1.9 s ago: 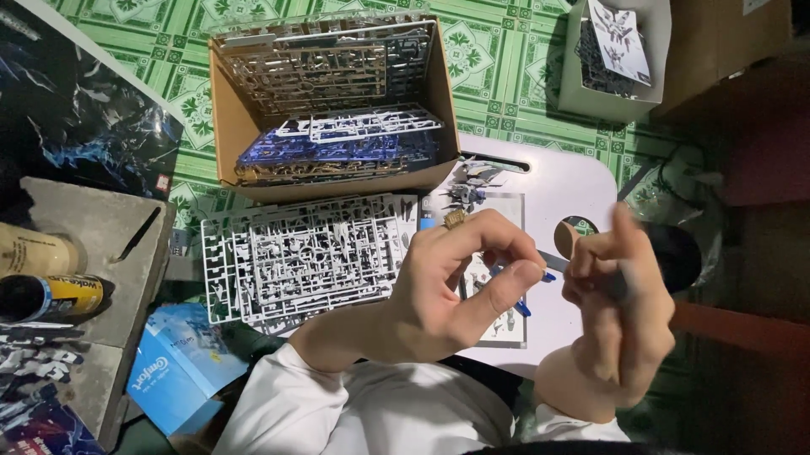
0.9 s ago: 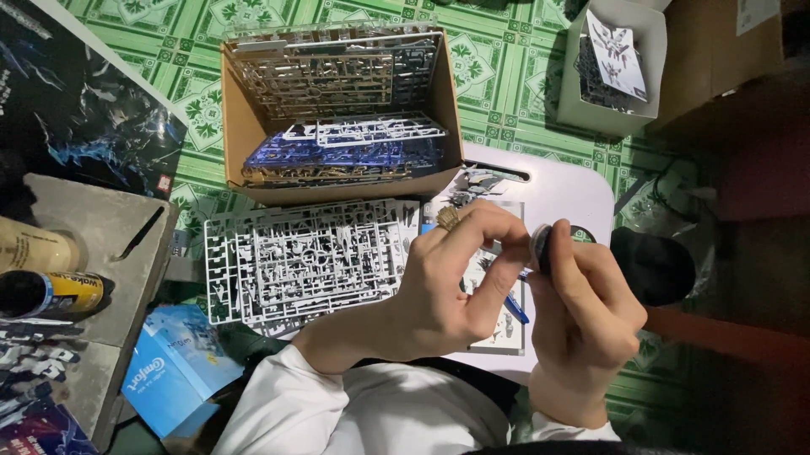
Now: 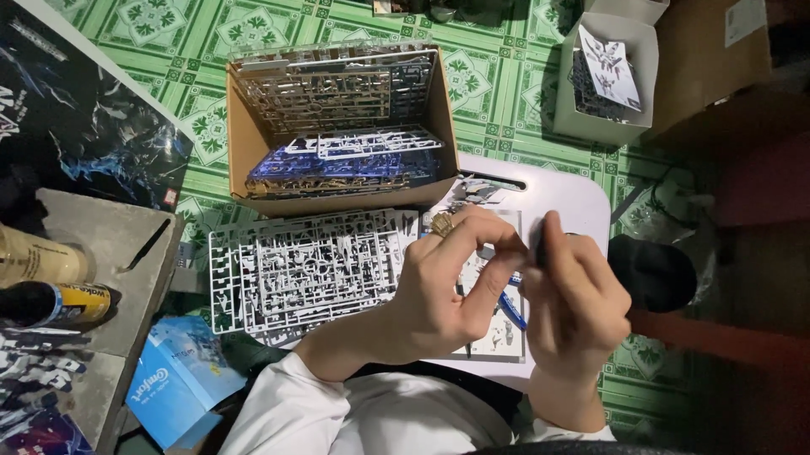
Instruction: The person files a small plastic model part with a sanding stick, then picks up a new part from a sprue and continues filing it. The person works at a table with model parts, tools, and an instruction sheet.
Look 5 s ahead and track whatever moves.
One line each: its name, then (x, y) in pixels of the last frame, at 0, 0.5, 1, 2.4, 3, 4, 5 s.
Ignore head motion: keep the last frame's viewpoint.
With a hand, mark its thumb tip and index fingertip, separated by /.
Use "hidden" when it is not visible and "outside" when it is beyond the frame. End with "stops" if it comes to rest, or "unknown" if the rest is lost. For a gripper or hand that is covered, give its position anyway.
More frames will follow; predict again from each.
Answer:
thin dark gray sanding file: (538, 243) (608, 297) (599, 269) (542, 250) (588, 279) (598, 288) (606, 287)
tiny plastic model part: (526, 253) (530, 263) (527, 260) (528, 256) (536, 269) (540, 267) (548, 281)
left hand: (509, 252)/(513, 246) (516, 258)/(518, 264) (515, 259)/(517, 265) (515, 258)/(520, 250) (527, 262)/(531, 267) (531, 268)/(531, 267) (541, 289)/(544, 270)
right hand: (535, 263)/(555, 223) (543, 277)/(553, 261) (588, 275)/(597, 213) (541, 270)/(555, 228) (608, 278)/(598, 207) (548, 275)/(548, 268) (556, 279)/(553, 284)

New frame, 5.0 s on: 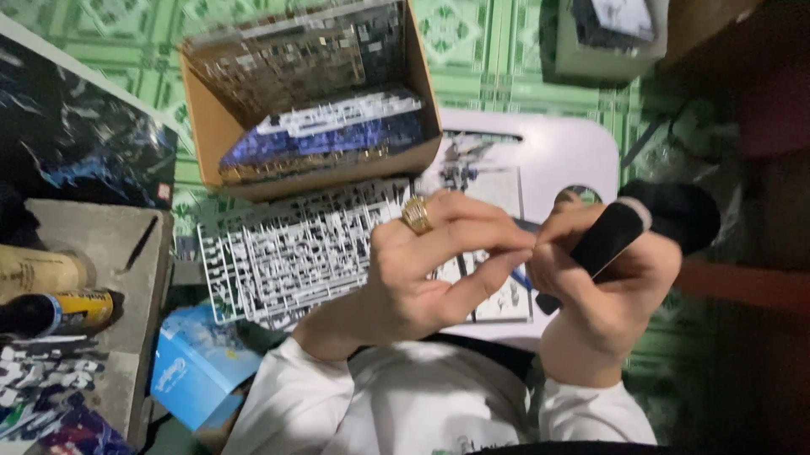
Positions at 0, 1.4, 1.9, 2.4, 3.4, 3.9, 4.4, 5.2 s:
thin dark gray sanding file: (595, 250) (461, 285) stops
thick black and white sanding sponge stick: (526, 227) (523, 226) (512, 222) (518, 215) (517, 212) (525, 209) (515, 203) (520, 204)
tiny plastic model part: (533, 246) (477, 235) (494, 224) (498, 227) (495, 217) (507, 215) (494, 205) (502, 212)
left hand: (524, 258)/(524, 237) (465, 239)/(470, 229) (482, 233)/(483, 220) (493, 231)/(491, 221) (484, 222)/(488, 213) (496, 222)/(496, 211) (487, 213)/(490, 206) (492, 220)/(493, 210)
right hand: (545, 243)/(542, 248) (527, 217)/(529, 212) (524, 248)/(532, 213) (521, 236)/(536, 216) (516, 235)/(531, 214) (523, 228)/(535, 211) (518, 222)/(527, 207) (525, 224)/(529, 210)

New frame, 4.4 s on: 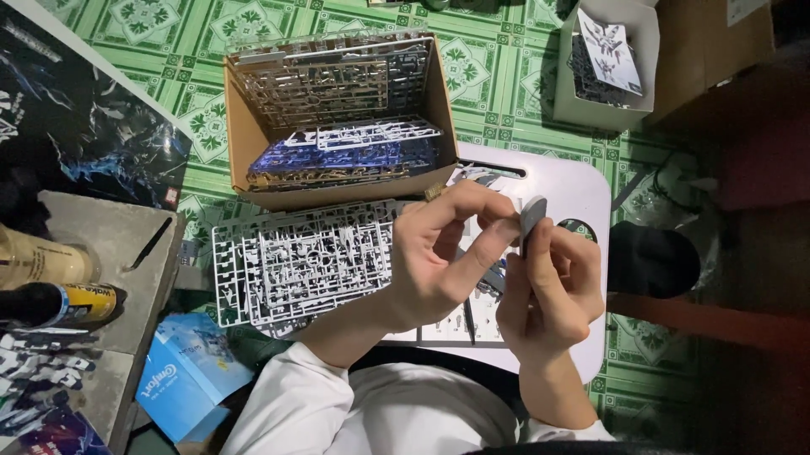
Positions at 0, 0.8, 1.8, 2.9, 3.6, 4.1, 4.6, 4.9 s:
thick black and white sanding sponge stick: (532, 224) (537, 225) (555, 243) (621, 345) (606, 334) (603, 340) (606, 330) (598, 318)
tiny plastic model part: (519, 221) (525, 229) (545, 245) (548, 297) (532, 300) (534, 304) (530, 311) (529, 315)
left hand: (512, 228)/(515, 222) (516, 235)/(517, 226) (535, 252)/(538, 242) (542, 295)/(545, 291) (525, 300)/(529, 291) (528, 305)/(527, 298) (528, 310)/(525, 299) (523, 310)/(526, 298)
right hand: (531, 243)/(544, 227) (537, 244)/(546, 230) (547, 273)/(563, 241) (557, 308)/(560, 296) (540, 307)/(542, 297) (548, 323)/(556, 294) (534, 318)/(536, 311) (533, 316)/(528, 313)

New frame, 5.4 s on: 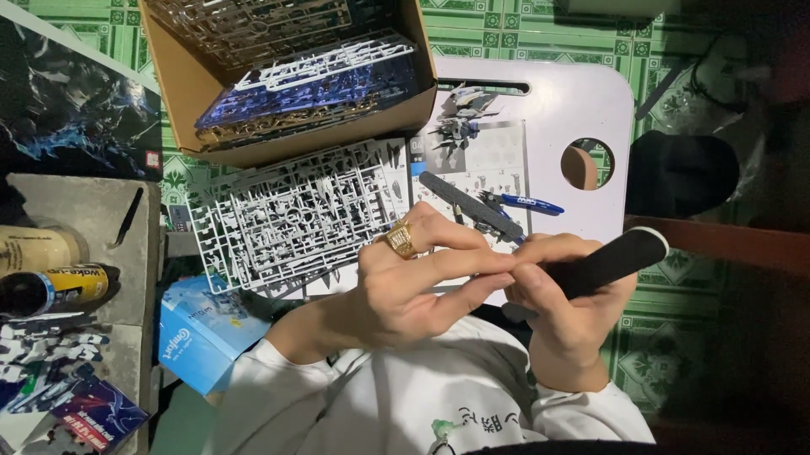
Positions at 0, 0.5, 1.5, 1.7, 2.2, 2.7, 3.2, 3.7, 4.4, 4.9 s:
thick black and white sanding sponge stick: (607, 263) (595, 269) (533, 245) (525, 267) (474, 247) (488, 198) (507, 194) (527, 206) (573, 285) (577, 280)
tiny plastic model part: (514, 269) (497, 255) (499, 264) (497, 265) (460, 228) hidden hidden hidden hidden hidden
tiny plastic model part: hidden hidden hidden hidden hidden hidden hidden (444, 186) (483, 259) (490, 273)
left hand: (507, 276)/(509, 253) (494, 260)/(490, 245) (493, 267)/(494, 259) (491, 266)/(491, 258) (460, 219)/(467, 222) (432, 205)/(432, 208) (440, 209)/(444, 208) (441, 194)/(443, 193) (482, 263)/(481, 253) (484, 270)/(485, 266)
right hand: (524, 264)/(513, 268) (587, 285)/(524, 263) (552, 267)/(560, 206) (538, 284)/(537, 255) (487, 256)/(479, 240) (488, 211)/(497, 198) (498, 196)/(504, 187) (516, 211)/(517, 196) (492, 264)/(496, 262) (492, 272)/(491, 272)

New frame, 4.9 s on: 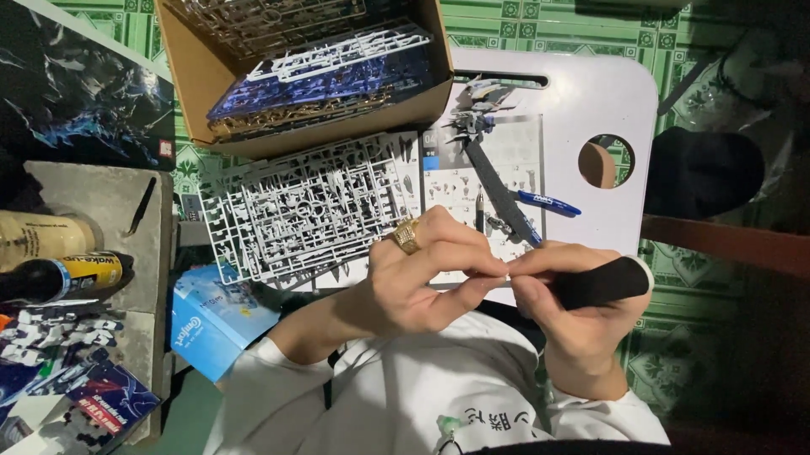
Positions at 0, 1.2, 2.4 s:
thick black and white sanding sponge stick: (599, 284) (585, 270) (594, 263)
tiny plastic model part: (508, 274) (507, 291) (491, 261)
left hand: (501, 272)/(502, 268) (498, 295)/(498, 269) (483, 263)/(485, 255)
right hand: (509, 273)/(507, 273) (523, 288)/(504, 280) (544, 274)/(503, 259)

